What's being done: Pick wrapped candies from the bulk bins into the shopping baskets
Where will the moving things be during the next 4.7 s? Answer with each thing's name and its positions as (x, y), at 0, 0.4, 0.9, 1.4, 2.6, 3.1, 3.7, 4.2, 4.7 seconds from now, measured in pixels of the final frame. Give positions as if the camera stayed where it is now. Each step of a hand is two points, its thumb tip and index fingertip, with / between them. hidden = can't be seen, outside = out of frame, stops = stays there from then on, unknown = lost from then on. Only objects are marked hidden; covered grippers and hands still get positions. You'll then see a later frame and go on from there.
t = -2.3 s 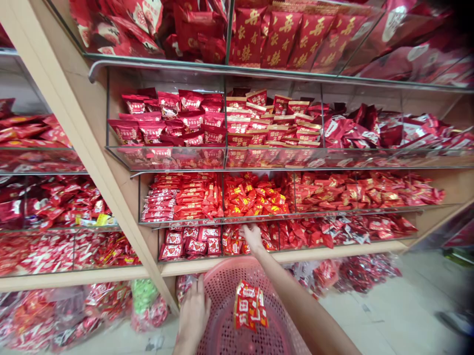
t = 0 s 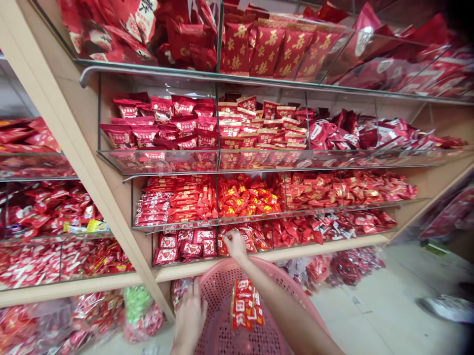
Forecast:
red and white wrapped candy: (226, 240) (234, 255) (225, 305) (229, 299) hidden (244, 300) hidden hidden hidden
left hand: (199, 297)/(198, 279) (203, 294)/(203, 276) (234, 310)/(231, 311) (225, 300)/(225, 296) (206, 296)/(207, 278) (205, 300)/(207, 279) (203, 301)/(206, 285) stops
right hand: (225, 235)/(224, 239) (240, 249)/(238, 253) (232, 300)/(229, 298) (234, 305)/(233, 300) unknown

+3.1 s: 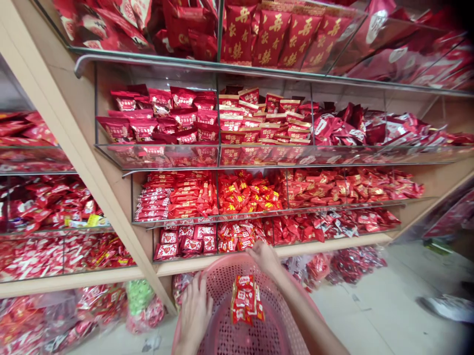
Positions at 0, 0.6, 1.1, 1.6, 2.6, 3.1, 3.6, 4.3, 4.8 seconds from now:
left hand: (204, 294)/(206, 274) (203, 296)/(206, 280) (203, 295)/(206, 283) stops
right hand: (249, 249)/(253, 254) (233, 233)/(236, 225) (233, 234)/(238, 227) (236, 235)/(243, 229) (274, 292)/(268, 289) (268, 296)/(264, 285) (272, 286)/(267, 280) (228, 247)/(233, 236) (246, 254)/(243, 256)

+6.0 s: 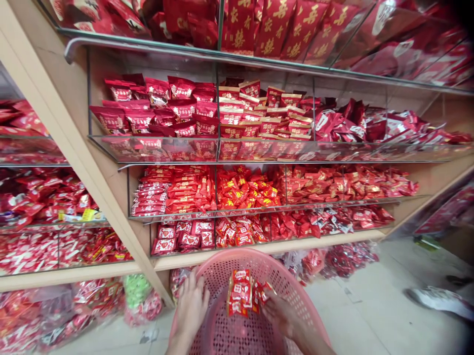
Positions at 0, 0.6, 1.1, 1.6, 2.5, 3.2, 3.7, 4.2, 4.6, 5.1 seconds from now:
red and white wrapped candy: hidden hidden hidden hidden (255, 233) (274, 290) (256, 300) (256, 301) (257, 301) (260, 306)

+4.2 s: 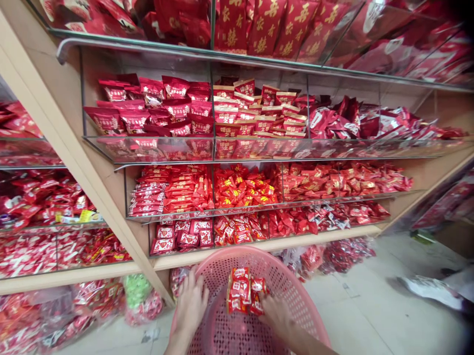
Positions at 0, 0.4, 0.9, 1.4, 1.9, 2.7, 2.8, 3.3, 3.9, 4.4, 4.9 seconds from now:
red and white wrapped candy: hidden hidden hidden hidden (255, 232) (258, 273) (258, 273) (256, 273) (257, 278) stops

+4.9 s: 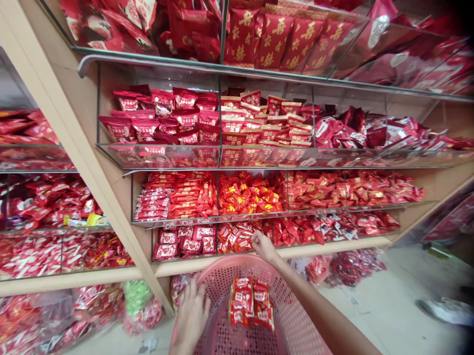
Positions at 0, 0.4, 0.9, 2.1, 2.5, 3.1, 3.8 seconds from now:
red and white wrapped candy: hidden hidden (258, 238) (263, 318) (264, 325) stops
right hand: (254, 243)/(252, 242) (253, 246)/(246, 243) (256, 236)/(255, 239) (272, 305)/(276, 308) unknown

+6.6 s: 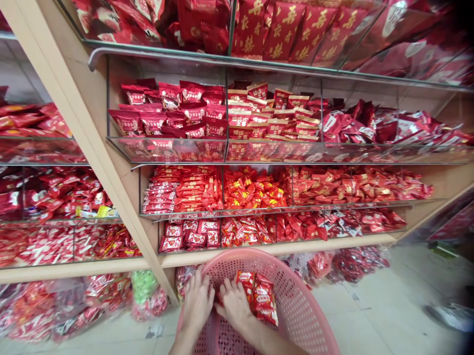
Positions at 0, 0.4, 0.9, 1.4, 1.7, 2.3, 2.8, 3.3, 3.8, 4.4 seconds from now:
red and white wrapped candy: hidden hidden hidden hidden (238, 238) (234, 274) (231, 279) stops
right hand: (218, 303)/(221, 290) (226, 297)/(221, 291) (231, 251)/(232, 252) (232, 241)/(233, 246) (238, 239)/(237, 246) (242, 267)/(242, 276) (243, 261)/(242, 263) (229, 234)/(232, 217) (232, 236)/(233, 217) (242, 238)/(238, 238)

